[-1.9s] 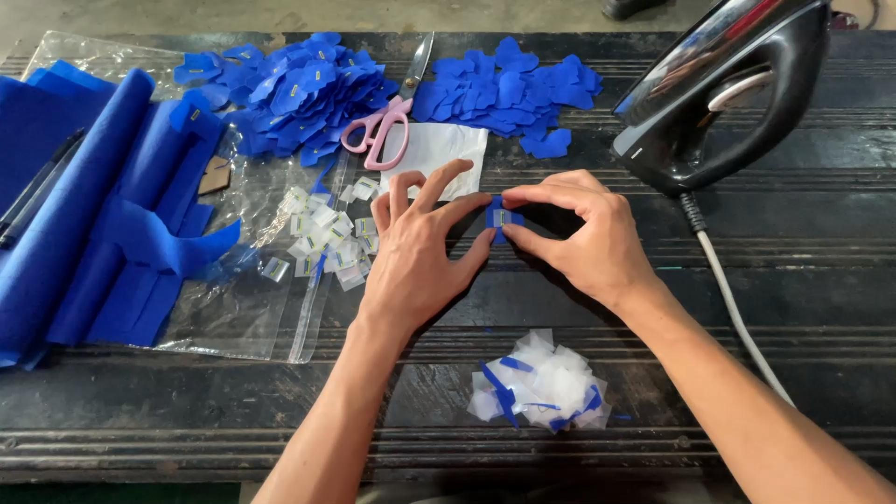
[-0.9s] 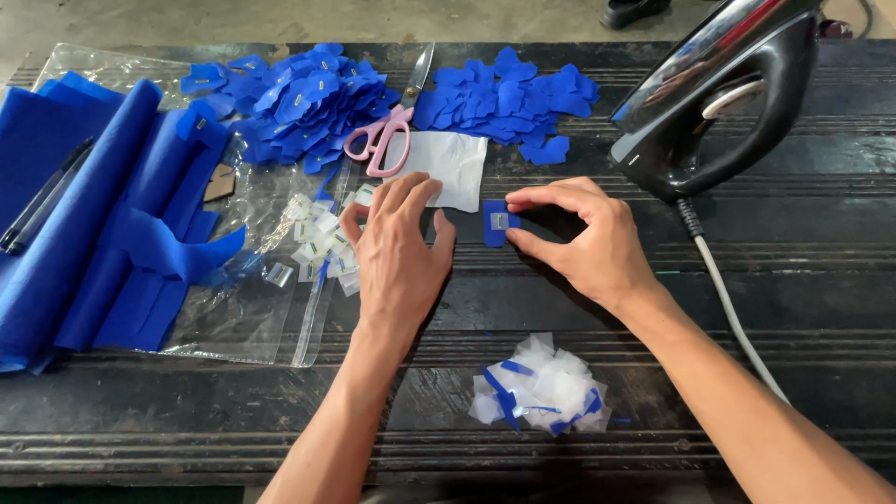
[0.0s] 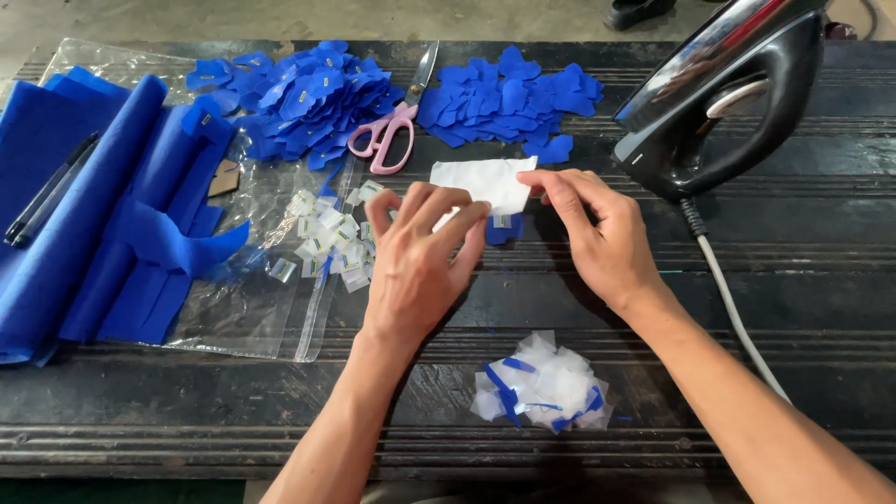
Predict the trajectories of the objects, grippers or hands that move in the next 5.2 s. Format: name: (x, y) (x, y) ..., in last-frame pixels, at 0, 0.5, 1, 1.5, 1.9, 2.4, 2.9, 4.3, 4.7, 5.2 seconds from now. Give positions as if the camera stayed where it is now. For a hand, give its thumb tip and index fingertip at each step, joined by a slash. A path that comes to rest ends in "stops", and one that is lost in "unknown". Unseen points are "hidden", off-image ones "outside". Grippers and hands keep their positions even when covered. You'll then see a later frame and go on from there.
black and chrome clothes iron: (720, 95) (720, 95) (720, 95) (720, 95) (720, 95) (720, 95) (699, 76) (660, 239) stops
white pressing sheet: (483, 186) (504, 210) (502, 221) (504, 220) (507, 222) (509, 223) (511, 225) (508, 216) stops
left hand: (485, 217)/(488, 211) (465, 213)/(458, 212) (470, 217)/(459, 213) (489, 218)/(481, 198) (494, 238)/(477, 206) (494, 237)/(479, 206) (495, 240)/(482, 211) (500, 244)/(484, 211) stops
right hand: (552, 174)/(520, 181) (574, 174)/(549, 183) (533, 232)/(539, 208) (534, 236)/(543, 209) (537, 233)/(543, 207) (773, 111)/(839, 135) (743, 52)/(757, 79) (605, 223)/(649, 181) stops

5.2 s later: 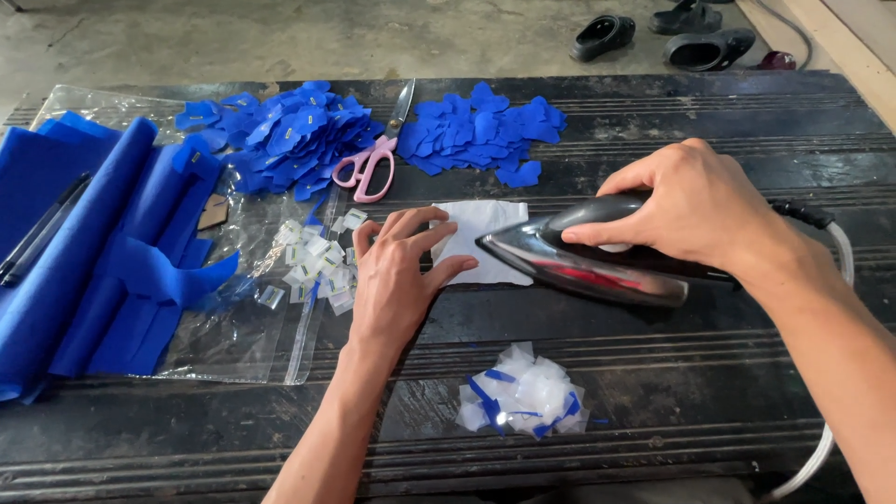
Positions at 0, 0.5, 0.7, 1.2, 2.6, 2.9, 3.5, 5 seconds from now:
black and chrome clothes iron: (617, 252) (608, 247) (615, 252) (616, 223) (652, 120) stops
white pressing sheet: (477, 237) (477, 248) (477, 237) (483, 243) (481, 243) (480, 239) (485, 232) (471, 210)
left hand: (475, 263)/(459, 234) (475, 263)/(459, 235) (475, 263)/(459, 235) (475, 262)/(457, 237) (475, 263)/(461, 242) (475, 260)/(466, 248) (493, 280)/(468, 238) (468, 238)/(466, 244)
right hand: (571, 238)/(605, 202) (563, 233)/(597, 194) (569, 242)/(602, 202) (587, 187)/(620, 197) (695, 109)/(689, 123) (681, 157)/(723, 190) (548, 237)/(552, 232) (497, 255)/(511, 253)

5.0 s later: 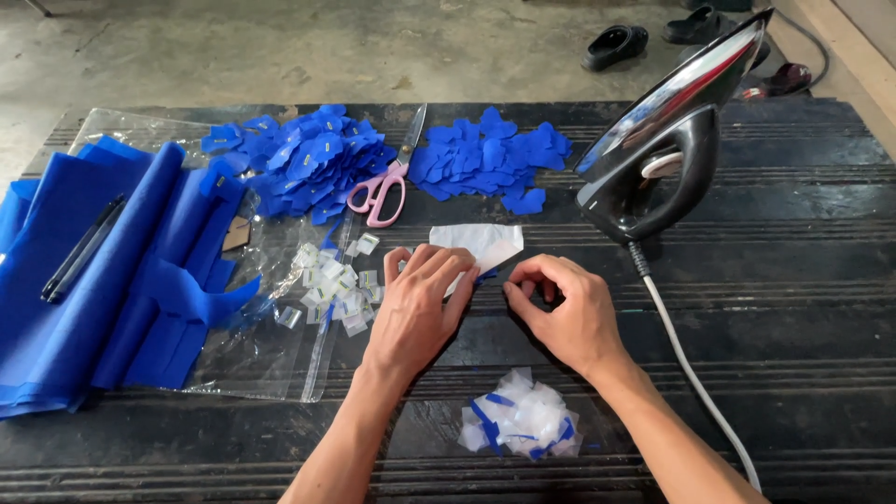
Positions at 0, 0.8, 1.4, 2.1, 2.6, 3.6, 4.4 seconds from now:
white pressing sheet: (477, 245) (477, 240) (472, 239) (443, 229) (442, 225) stops
left hand: (474, 271)/(472, 276) (462, 262)/(465, 267) (462, 263)/(465, 265) (471, 257)/(443, 256) (473, 257)/(444, 251) (486, 286)/(480, 265) (487, 289)/(482, 260)
right hand: (501, 285)/(514, 284) (503, 289)/(494, 258) (501, 292)/(496, 277) (505, 292)/(497, 278) (503, 291)/(498, 276) (499, 282)/(498, 266) (501, 280)/(500, 263)

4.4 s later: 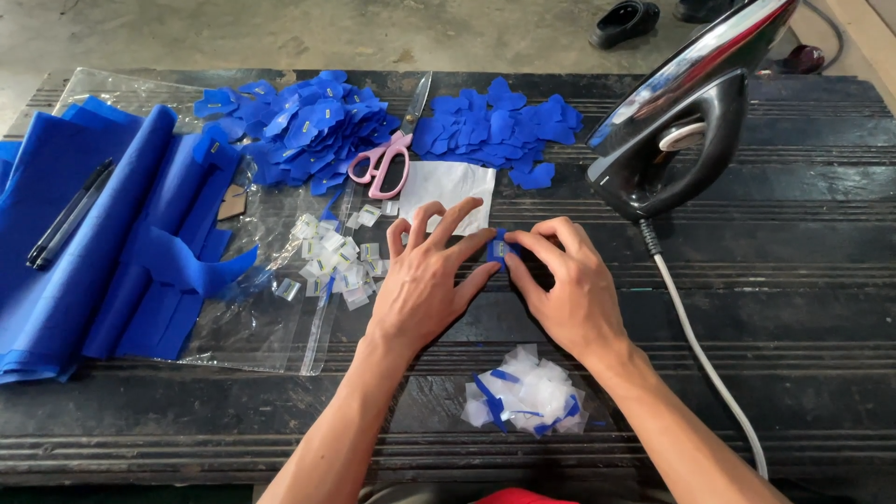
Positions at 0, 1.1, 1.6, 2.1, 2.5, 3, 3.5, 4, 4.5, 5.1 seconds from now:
small blue fabric cutout: (498, 249) (500, 249) (504, 250) (504, 251) (511, 245) (513, 236) (510, 240) (506, 243) (328, 113) hidden
small clear label film: (500, 249) (502, 248) (524, 254) (517, 336) stops
left hand: (494, 265)/(489, 236) (494, 266)/(491, 237) (494, 266)/(492, 237) (493, 264)/(492, 243) (494, 255)/(508, 235) (495, 254)/(505, 217) (495, 260)/(490, 209) (495, 258)/(488, 221) (341, 132)/(346, 132) (414, 171)/(421, 158)
right hand: (508, 256)/(507, 239) (505, 256)/(508, 239) (529, 254)/(536, 251) (526, 331)/(527, 323) (529, 250)/(529, 208) (504, 243)/(515, 213) (500, 251)/(512, 224) (507, 245)/(511, 222) (540, 233)/(525, 225) (531, 236)/(517, 228)

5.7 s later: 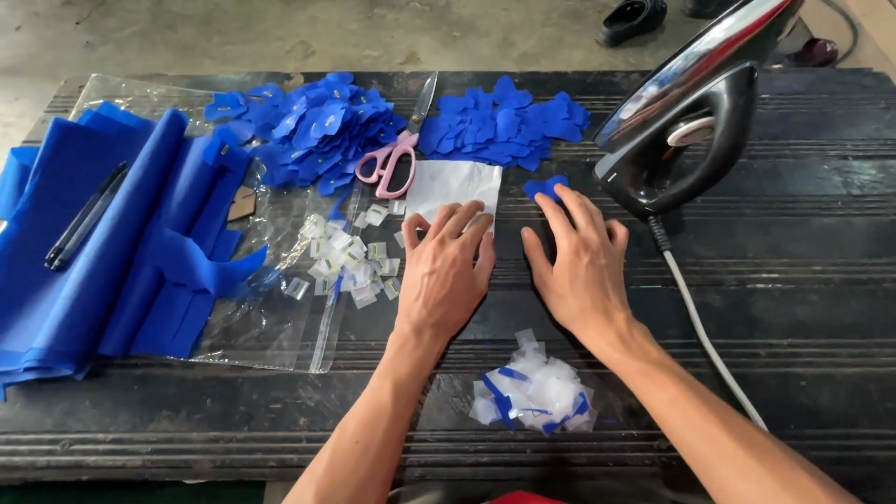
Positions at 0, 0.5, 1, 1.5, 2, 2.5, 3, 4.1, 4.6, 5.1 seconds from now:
small blue fabric cutout: (545, 188) (519, 234) (510, 245) stops
left hand: (490, 235)/(492, 221) (479, 241)/(490, 221) (489, 257)/(499, 258) (491, 255)/(501, 258) (489, 254)/(499, 256) (490, 254)/(499, 256) (492, 257)/(502, 255) (494, 258)/(505, 254) (483, 247)/(500, 237) (378, 220)/(372, 208)
right hand: (525, 232)/(537, 199) (516, 258)/(524, 258) (520, 255)/(520, 250) (512, 255)/(514, 247) (516, 255)/(512, 245) (514, 254)/(514, 244) (520, 252)/(515, 242) (526, 250)/(516, 235) (531, 246)/(520, 224) (544, 251)/(533, 221)

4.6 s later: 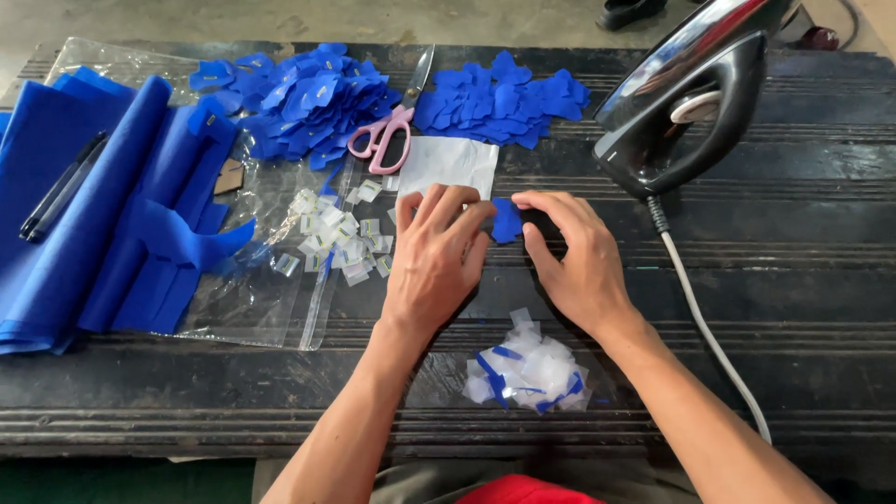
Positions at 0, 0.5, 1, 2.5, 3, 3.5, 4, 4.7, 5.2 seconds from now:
left hand: (476, 223)/(495, 213) (369, 196)/(362, 183) (373, 206)/(361, 202) (513, 237)/(512, 209) (515, 242)/(516, 221) (510, 240)/(510, 225) (499, 238)/(502, 233) stops
right hand: (526, 223)/(515, 201) (539, 230)/(528, 198) (535, 233)/(526, 202) (520, 223)/(521, 224) (517, 228)/(523, 231) (511, 229)/(516, 230) (507, 231)/(512, 228) (506, 231)/(507, 223) (501, 237)/(513, 238)

